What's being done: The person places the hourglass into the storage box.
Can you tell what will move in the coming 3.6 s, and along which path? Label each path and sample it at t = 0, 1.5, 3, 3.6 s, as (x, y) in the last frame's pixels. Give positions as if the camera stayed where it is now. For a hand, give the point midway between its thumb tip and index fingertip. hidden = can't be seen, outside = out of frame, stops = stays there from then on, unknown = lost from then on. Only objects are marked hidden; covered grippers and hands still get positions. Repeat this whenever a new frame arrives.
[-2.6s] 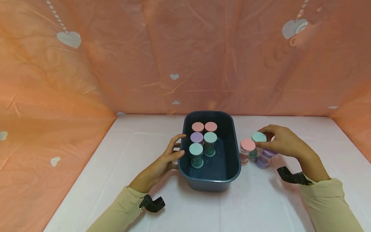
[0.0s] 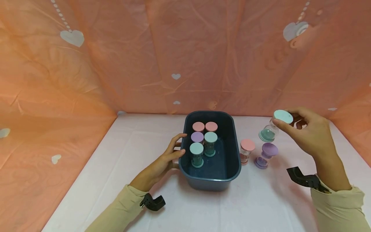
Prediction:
mint green hourglass: (275, 126) (248, 121) (211, 157) (210, 156)
right hand: (276, 119) (247, 116) (207, 154) (206, 153)

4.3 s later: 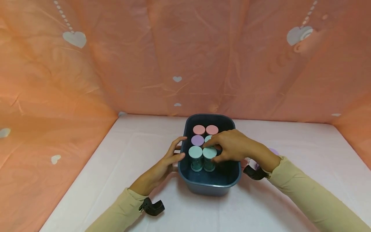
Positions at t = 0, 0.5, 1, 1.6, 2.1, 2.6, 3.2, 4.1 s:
right hand: (205, 156) (206, 157) (206, 157) (210, 151) (251, 148) (258, 152) (244, 154) (243, 154)

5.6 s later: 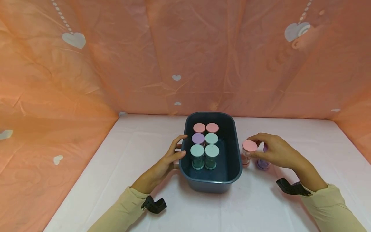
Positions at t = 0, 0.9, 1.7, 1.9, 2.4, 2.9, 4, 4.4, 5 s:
pink hourglass: (248, 153) (258, 141) (264, 139) (265, 138) (266, 138) (262, 141) (240, 144) (225, 151) (208, 164)
right hand: (244, 149) (257, 135) (264, 131) (266, 131) (267, 131) (265, 133) (235, 138) (220, 146) (203, 164)

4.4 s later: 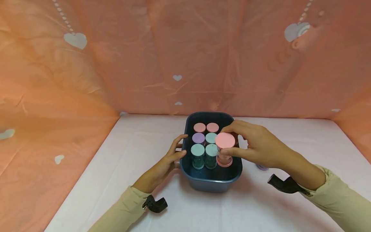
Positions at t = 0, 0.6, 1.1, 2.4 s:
pink hourglass: (225, 150) (208, 164) (199, 171) (198, 168)
right hand: (220, 145) (203, 164) (196, 171) (193, 166)

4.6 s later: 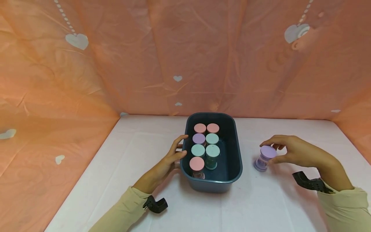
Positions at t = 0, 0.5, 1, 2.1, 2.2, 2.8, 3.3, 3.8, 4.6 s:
purple hourglass: (264, 159) (262, 159) (262, 155) (263, 145) (263, 143) (264, 137) (264, 134) (258, 134) (244, 138)
right hand: (262, 155) (259, 155) (260, 151) (261, 139) (261, 137) (265, 130) (267, 128) (261, 129) (244, 130)

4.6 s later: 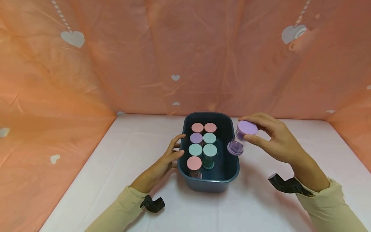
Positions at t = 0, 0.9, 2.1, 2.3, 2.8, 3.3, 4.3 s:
purple hourglass: (241, 138) (217, 150) (206, 165) (207, 166) stops
right hand: (241, 130) (212, 146) (202, 164) (203, 165) (206, 171) (204, 166) (215, 152)

